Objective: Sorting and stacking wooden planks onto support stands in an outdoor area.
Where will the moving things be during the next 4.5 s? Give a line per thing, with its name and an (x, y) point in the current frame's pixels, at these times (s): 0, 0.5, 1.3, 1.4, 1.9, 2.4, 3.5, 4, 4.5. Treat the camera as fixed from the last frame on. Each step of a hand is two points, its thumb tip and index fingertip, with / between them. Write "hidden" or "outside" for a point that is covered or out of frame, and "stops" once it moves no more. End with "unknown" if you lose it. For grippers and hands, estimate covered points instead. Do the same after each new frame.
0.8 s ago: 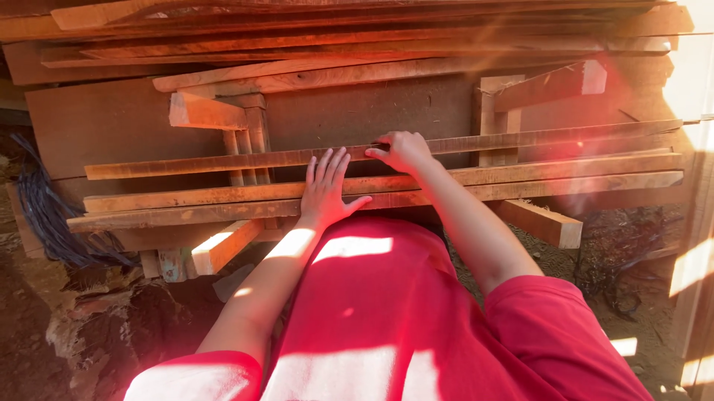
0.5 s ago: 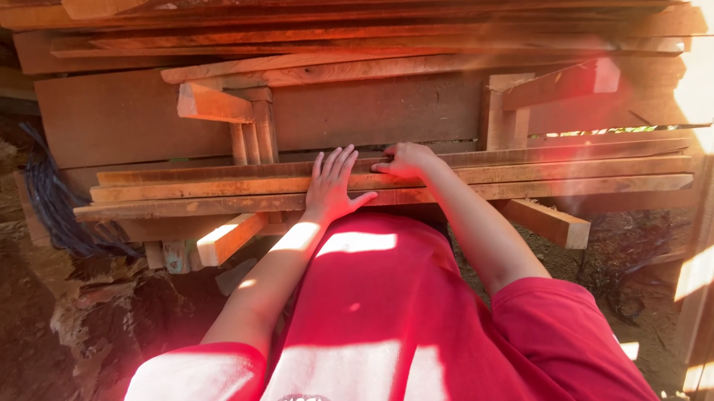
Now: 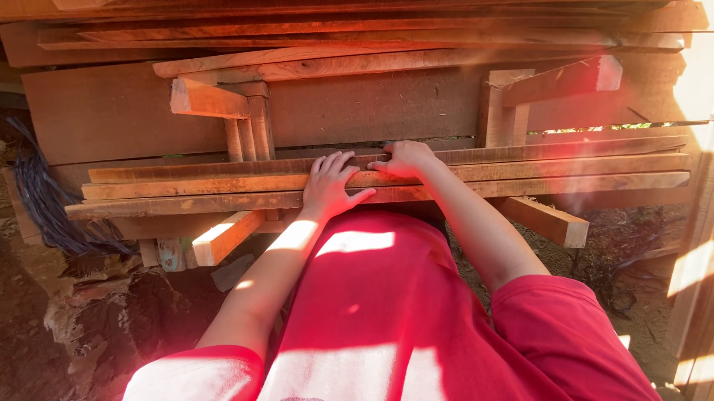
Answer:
long narrow wooden plank with dark saw-marked edge: (387, 162) (374, 160) (374, 154) (379, 153) (378, 161) (378, 161) (385, 161) stops
left hand: (372, 192)/(357, 170) (358, 206)/(352, 170) (362, 204)/(354, 168) (361, 205)/(355, 166) (364, 201)/(356, 165) (364, 202)/(358, 165) (371, 203)/(359, 168) (336, 54)/(319, 36) outside
right hand: (374, 166)/(386, 160) (373, 165)/(388, 159) (367, 155)/(390, 152) (368, 158)/(389, 153) (367, 162)/(389, 162) (367, 163)/(386, 158) (392, 171)/(396, 167) (422, 43)/(437, 17) outside

